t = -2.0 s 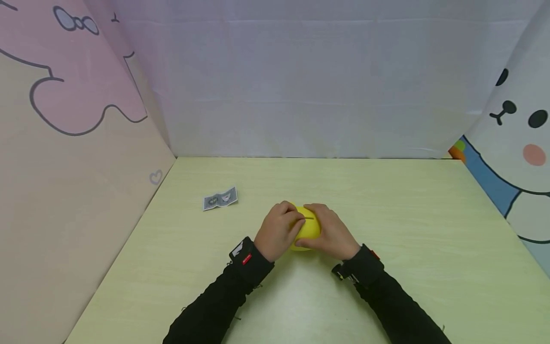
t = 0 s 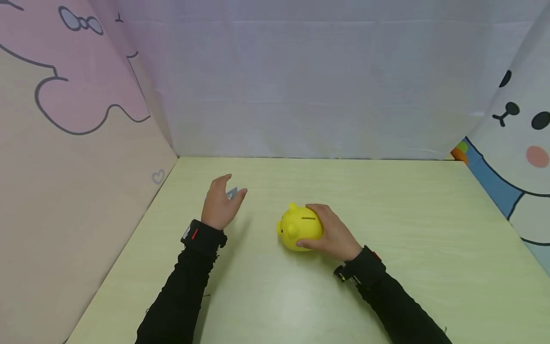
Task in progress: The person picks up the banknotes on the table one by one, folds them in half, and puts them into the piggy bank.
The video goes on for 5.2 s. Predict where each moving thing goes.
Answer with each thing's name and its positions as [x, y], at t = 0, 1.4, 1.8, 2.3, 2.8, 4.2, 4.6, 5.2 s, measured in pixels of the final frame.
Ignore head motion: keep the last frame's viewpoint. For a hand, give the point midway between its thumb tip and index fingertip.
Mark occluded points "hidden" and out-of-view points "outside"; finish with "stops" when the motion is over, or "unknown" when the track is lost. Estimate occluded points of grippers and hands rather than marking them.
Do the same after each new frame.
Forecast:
blue-gray toy banknote: [229, 195] [223, 199] [223, 198] [223, 198] [223, 199] [226, 203] [226, 200] [240, 188]
left hand: [236, 182] [212, 192] [213, 197] [215, 197] [215, 196] [210, 195] [211, 191] [224, 182]

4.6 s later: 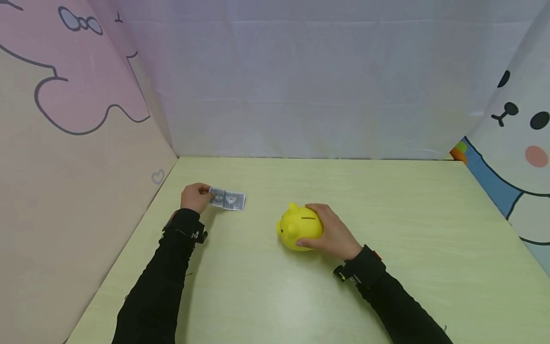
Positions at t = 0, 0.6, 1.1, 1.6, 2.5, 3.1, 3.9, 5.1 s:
blue-gray toy banknote: [226, 200] [240, 188] [259, 185] [281, 189] [297, 189] [296, 190] [298, 193] [304, 196]
left hand: [211, 191] [224, 182] [242, 180] [263, 184] [273, 185] [272, 184] [279, 188] [290, 189]
right hand: [301, 226] [301, 224] [309, 210] [311, 192] [318, 190] [319, 192] [317, 194] [316, 196]

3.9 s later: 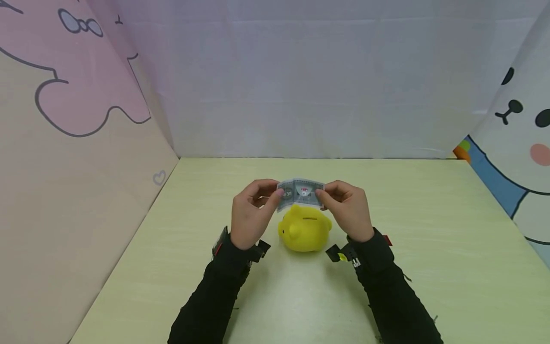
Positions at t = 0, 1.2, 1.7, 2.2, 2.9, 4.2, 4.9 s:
left hand: [280, 188] [290, 189] [295, 195] [298, 200] [297, 201] [295, 201] [295, 197]
right hand: [317, 194] [316, 196] [315, 197] [311, 197] [313, 196] [308, 204] [312, 200]

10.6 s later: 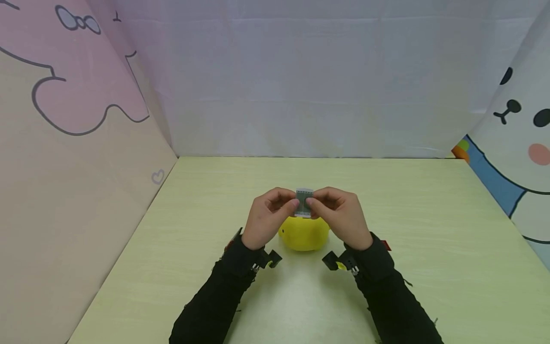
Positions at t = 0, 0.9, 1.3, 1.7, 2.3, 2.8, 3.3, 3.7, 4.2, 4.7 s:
left hand: [297, 201] [298, 202] [301, 202] [301, 202] [303, 205] [303, 208] stops

